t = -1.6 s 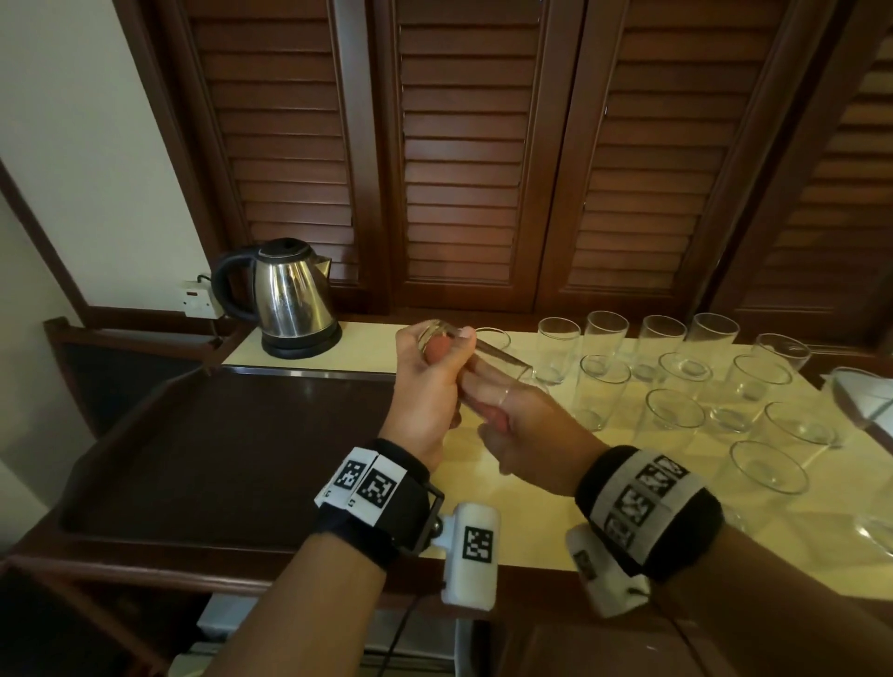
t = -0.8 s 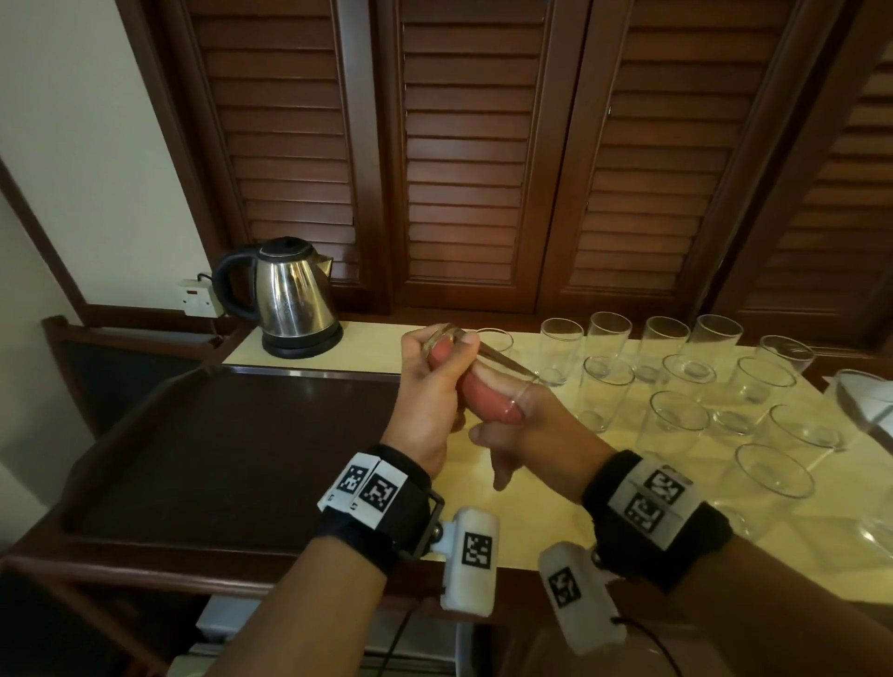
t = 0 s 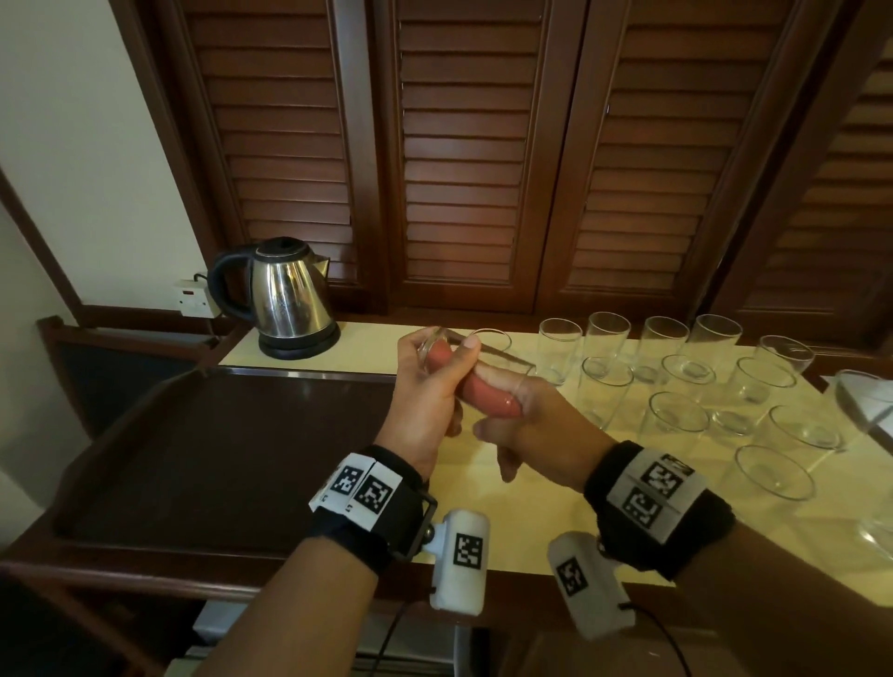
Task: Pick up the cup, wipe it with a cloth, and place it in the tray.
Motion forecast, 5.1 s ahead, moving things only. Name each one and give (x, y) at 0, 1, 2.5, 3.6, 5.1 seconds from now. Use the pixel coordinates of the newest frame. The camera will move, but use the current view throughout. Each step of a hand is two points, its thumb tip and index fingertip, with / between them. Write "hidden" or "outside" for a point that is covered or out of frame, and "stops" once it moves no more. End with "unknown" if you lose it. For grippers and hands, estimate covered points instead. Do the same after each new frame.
clear drinking glass: (477, 370) (473, 374) (454, 378) (392, 398) hidden
left hand: (471, 335)/(449, 330) (465, 344)/(442, 336) (442, 339)/(426, 344) (369, 355)/(367, 362) unknown
right hand: (479, 426)/(443, 369) (467, 441)/(435, 367) (461, 417)/(411, 370) (389, 442)/(336, 394) unknown

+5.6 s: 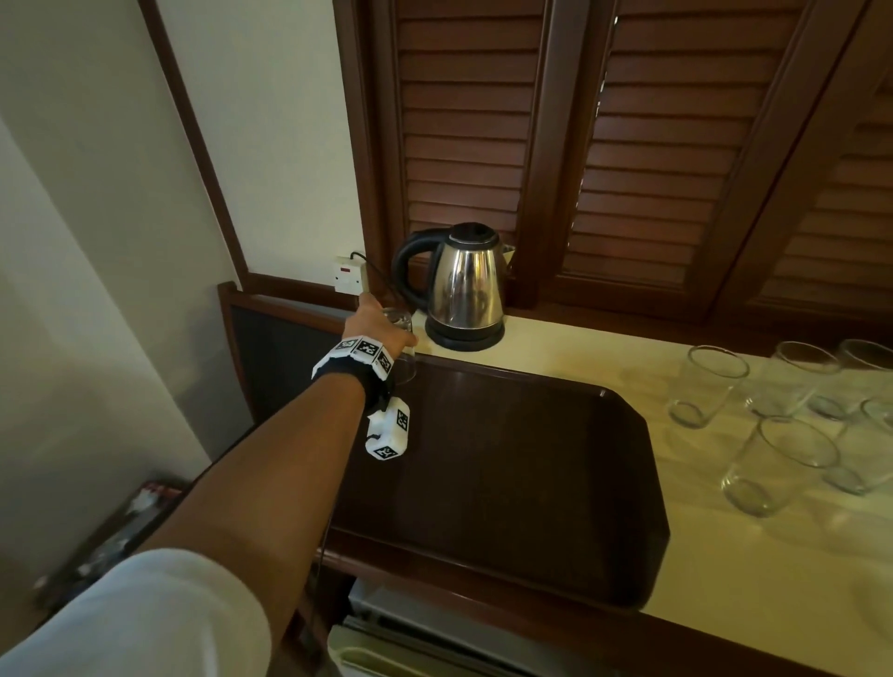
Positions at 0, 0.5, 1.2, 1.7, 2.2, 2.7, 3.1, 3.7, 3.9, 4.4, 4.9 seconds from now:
clear drinking glass: (776, 466) (776, 466) hidden hidden outside outside outside outside outside outside outside

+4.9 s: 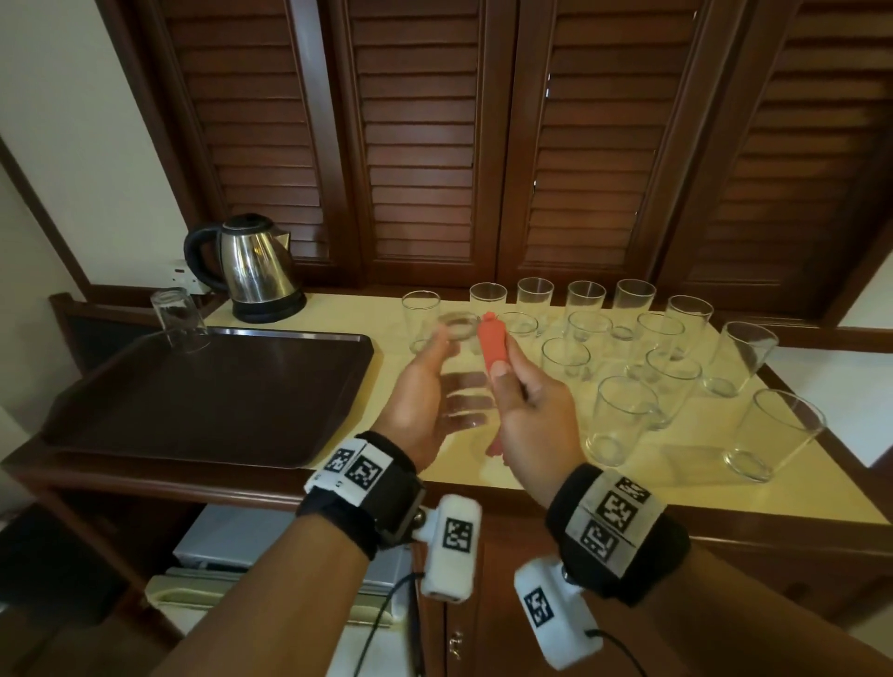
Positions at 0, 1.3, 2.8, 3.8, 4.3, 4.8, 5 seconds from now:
clear drinking glass: (465, 371) (453, 368) (473, 376) (485, 370) (482, 370) (458, 374) (446, 371)
red cloth: (493, 357) (482, 351) (508, 352) (517, 344) (511, 345) (488, 356) (481, 355)
left hand: (459, 326)/(482, 344) (462, 323)/(485, 341) (475, 337)/(476, 347) (479, 326)/(492, 342) (485, 325)/(502, 336) (452, 328)/(477, 340) (466, 330)/(478, 344)
right hand: (499, 360)/(499, 320) (489, 355)/(492, 310) (507, 340)/(508, 301) (517, 333)/(522, 295) (517, 336)/(519, 297) (495, 356)/(496, 315) (488, 360)/(491, 316)

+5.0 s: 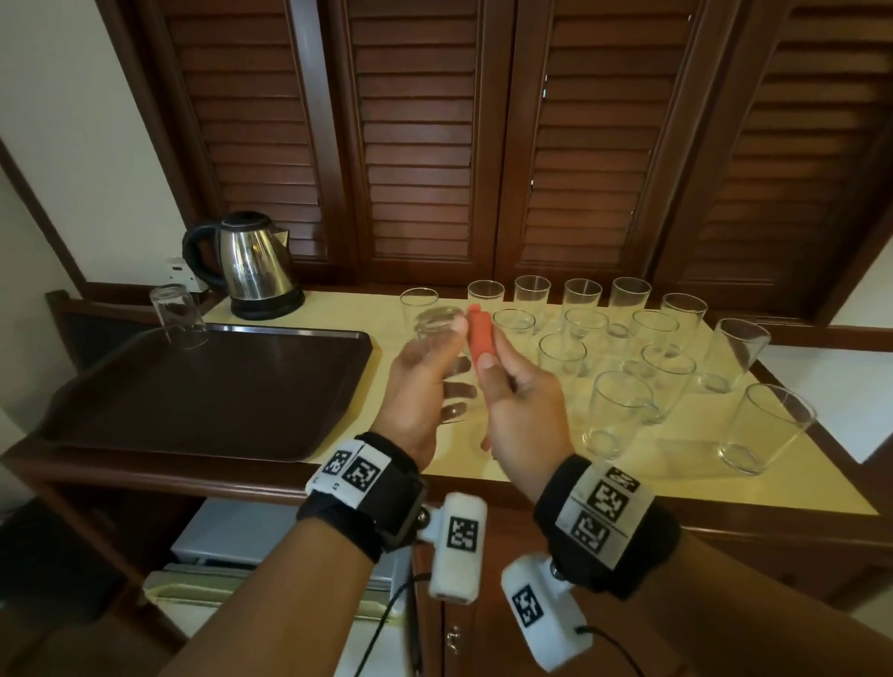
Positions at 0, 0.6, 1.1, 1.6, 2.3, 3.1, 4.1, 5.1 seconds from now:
clear drinking glass: (445, 364) (465, 372) (454, 362) (453, 357) (472, 362) (468, 358) (392, 338) (356, 324)
red cloth: (480, 348) (490, 336) (481, 337) (483, 338) (507, 344) (499, 338) (417, 315) (371, 301)
left hand: (464, 323)/(476, 338) (467, 329)/(486, 340) (455, 317)/(478, 331) (462, 313)/(480, 328) (478, 323)/(478, 335) (478, 322)/(478, 331) (377, 297)/(402, 312) (353, 279)/(384, 301)
right hand: (487, 353)/(489, 310) (498, 344)/(504, 305) (492, 345)/(493, 304) (493, 344)/(495, 301) (510, 333)/(510, 297) (503, 330)/(502, 292) (424, 296)/(423, 263) (376, 299)/(381, 261)

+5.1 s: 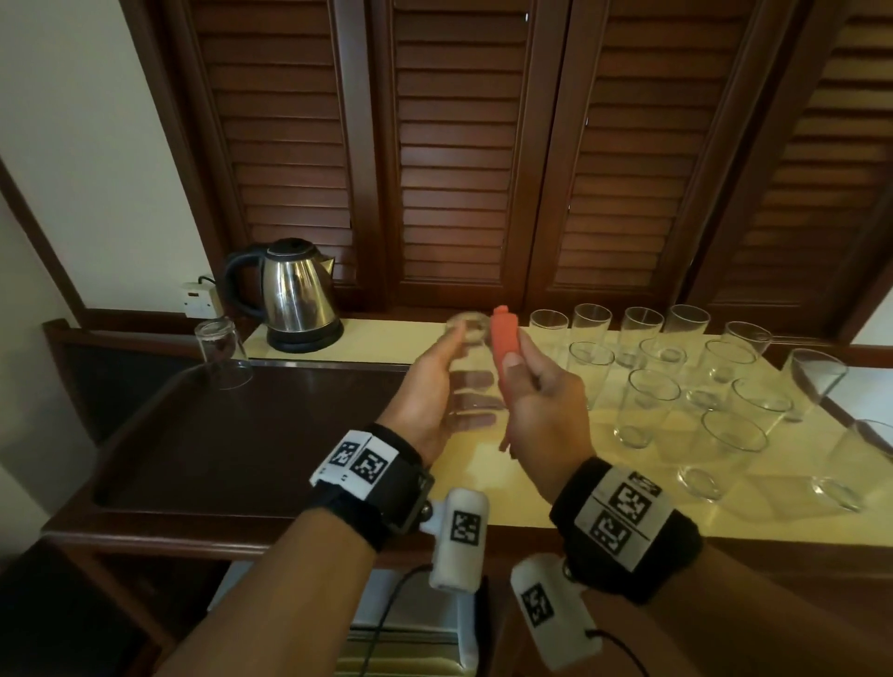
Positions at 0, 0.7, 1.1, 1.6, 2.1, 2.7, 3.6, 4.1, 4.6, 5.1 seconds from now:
clear drinking glass: (472, 373) (492, 380) (488, 380) (480, 371) (469, 373) (488, 384) (500, 388) (508, 392) (488, 389) (476, 385)
red cloth: (504, 352) (528, 356) (517, 357) (508, 354) (503, 357) (517, 363) (536, 363) (540, 361) (518, 360) (494, 353)
left hand: (477, 326)/(494, 346) (503, 341)/(505, 349) (490, 337)/(508, 357) (492, 333)/(504, 351) (483, 333)/(493, 349) (482, 341)/(502, 354) (505, 346)/(508, 354) (491, 346)/(505, 359) (486, 340)/(507, 353) (510, 410)/(482, 369)
right hand: (512, 350)/(513, 309) (537, 348)/(529, 312) (527, 356)/(524, 321) (519, 358)/(512, 321) (513, 362)/(509, 327) (528, 360)/(525, 324) (541, 348)/(537, 316) (543, 346)/(540, 315) (528, 353)/(522, 316) (516, 355)/(485, 349)

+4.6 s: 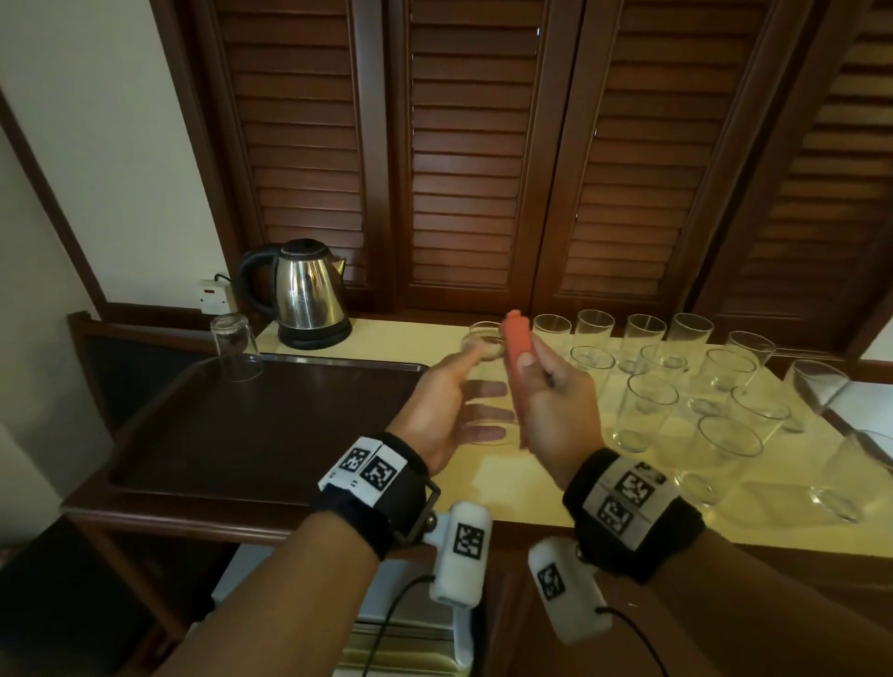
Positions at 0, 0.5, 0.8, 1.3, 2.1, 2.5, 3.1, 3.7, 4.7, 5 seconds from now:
clear drinking glass: (487, 385) (475, 381) (462, 386) (478, 384) (474, 388) (487, 380) (478, 380) (474, 391) stops
red cloth: (516, 357) (493, 350) (478, 370) (482, 364) (477, 373) (495, 359) (476, 362) (478, 379) (471, 384) (480, 392)
left hand: (485, 337)/(506, 351) (507, 406)/(482, 367) (486, 412)/(467, 361) (502, 407)/(482, 355) (496, 409)/(472, 355) (500, 410)/(475, 352) (497, 404)/(473, 349) (495, 412)/(472, 357) (490, 418)/(467, 361) (489, 420)/(469, 365)
right hand: (525, 351)/(521, 316) (513, 353)/(485, 346) (504, 372)/(479, 355) (512, 364)/(484, 347) (508, 374)/(480, 355) (527, 362)/(500, 341) (507, 365)/(478, 349) (509, 378)/(481, 364) (501, 382)/(474, 374) (505, 388)/(479, 377)

